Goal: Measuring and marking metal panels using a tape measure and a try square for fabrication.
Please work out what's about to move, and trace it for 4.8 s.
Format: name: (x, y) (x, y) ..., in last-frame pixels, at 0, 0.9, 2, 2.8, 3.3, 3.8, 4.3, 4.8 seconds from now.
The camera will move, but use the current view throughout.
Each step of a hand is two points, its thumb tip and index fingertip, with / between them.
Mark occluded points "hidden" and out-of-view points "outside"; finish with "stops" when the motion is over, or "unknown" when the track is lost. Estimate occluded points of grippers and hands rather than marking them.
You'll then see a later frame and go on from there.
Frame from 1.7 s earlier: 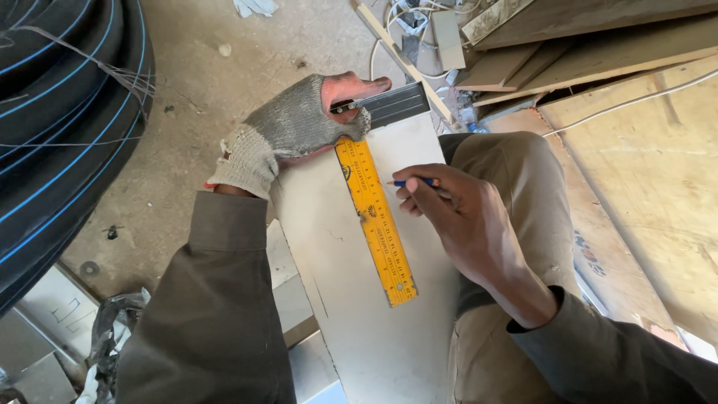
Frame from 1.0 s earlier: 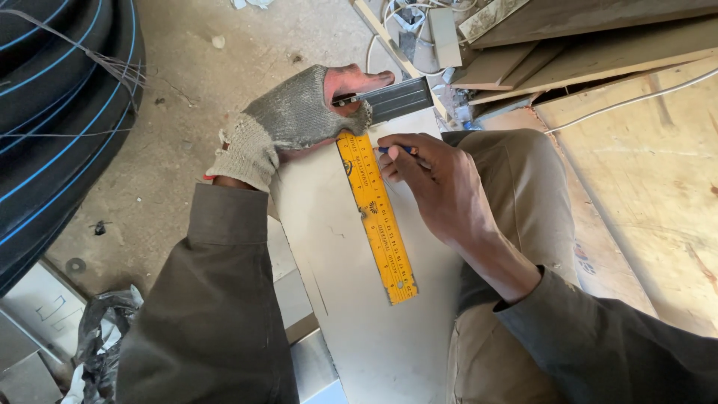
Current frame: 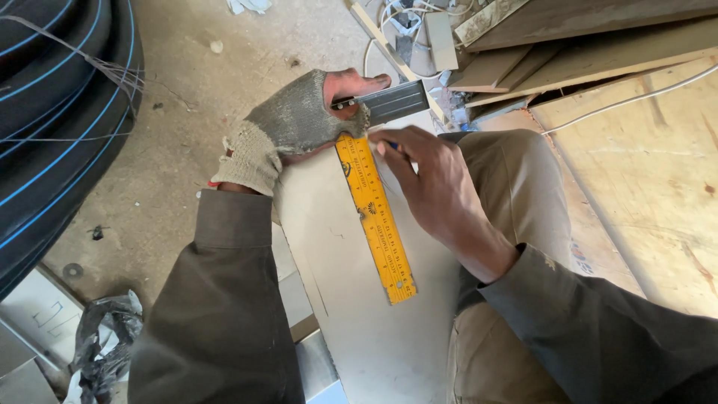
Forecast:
yellow try square with black handle: (366, 192) (367, 188) (363, 145) hidden hidden outside outside hidden
blue marking pen: (394, 147) (427, 247) (562, 332) hidden hidden hidden hidden hidden
left hand: (367, 113)/(389, 85) (359, 104)/(383, 79) (351, 67)/(366, 20) unknown
right hand: (383, 147)/(379, 140) (410, 247)/(412, 249) (563, 343)/(529, 313) outside outside outside outside/(711, 338) outside

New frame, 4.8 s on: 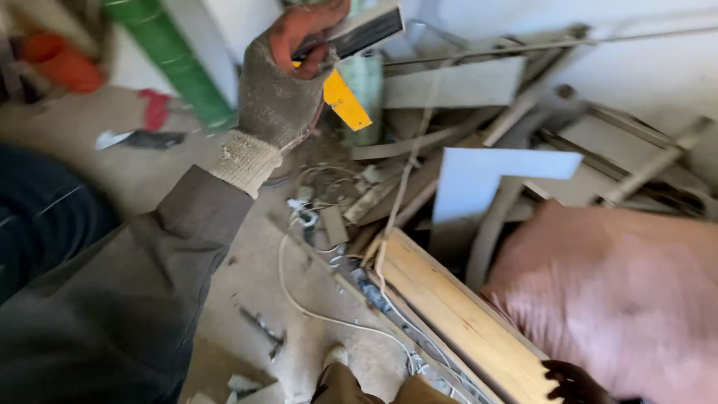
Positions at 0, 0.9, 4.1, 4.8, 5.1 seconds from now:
yellow try square with black handle: (340, 88) (79, 250) (145, 335) (103, 377) (120, 371)
long narrow metal strip: hidden hidden (207, 258) (45, 329) (136, 310)
left hand: (320, 48)/(331, 9) (176, 303)/(180, 300) (108, 362)/(98, 357) (25, 402)/(45, 361) (43, 398)/(45, 365)
right hand: (555, 377)/(542, 360) (442, 313)/(431, 310) (239, 236)/(253, 240) unknown

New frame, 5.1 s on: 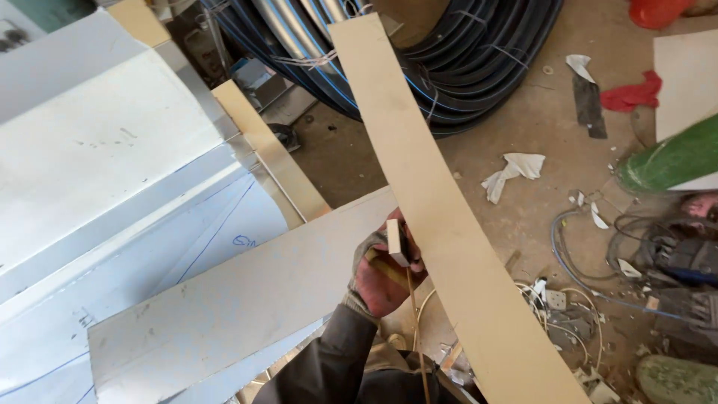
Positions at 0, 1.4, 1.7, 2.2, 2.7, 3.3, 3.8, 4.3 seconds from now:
yellow try square with black handle: (412, 294) outside outside (144, 400) (197, 332) (136, 352) outside (140, 378)
long narrow metal strip: (435, 213) (354, 280) (302, 322) (261, 340) (281, 299) (303, 286) (296, 315) (302, 303)
left hand: (389, 235)/(411, 212) outside/(282, 319) (192, 397)/(227, 366) (90, 362)/(94, 337) (208, 275)/(215, 256) (104, 357)/(101, 357) outside (74, 385)/(59, 366)
right hand: (669, 396)/(645, 382) (537, 337)/(546, 329) (458, 339)/(467, 331) (384, 343)/(400, 331) (390, 286)/(405, 272) (409, 232)/(422, 232) (391, 216)/(401, 213) (371, 208)/(373, 206)

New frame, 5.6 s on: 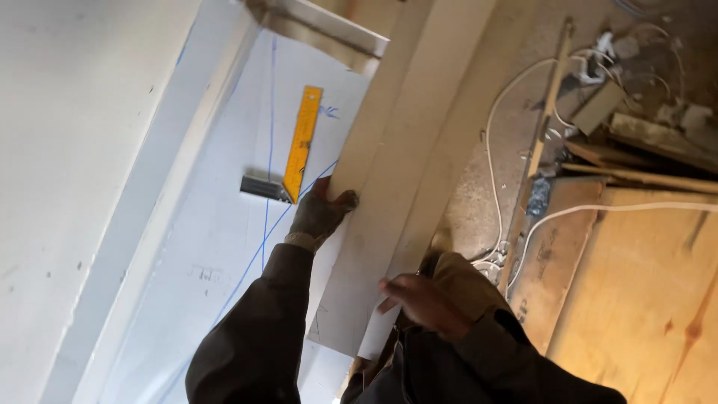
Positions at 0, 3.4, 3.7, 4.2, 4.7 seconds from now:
long narrow metal strip: (406, 146) (365, 166) (354, 175) (356, 170) (357, 158)
left hand: (358, 198)/(338, 181) (445, 45)/(465, 10) (440, 39)/(457, 11) (428, 12)/outside outside
right hand: (383, 284)/(384, 298) (316, 319)/(337, 308) (316, 338)/(333, 308) (304, 332)/(339, 303) (308, 331)/(342, 302)

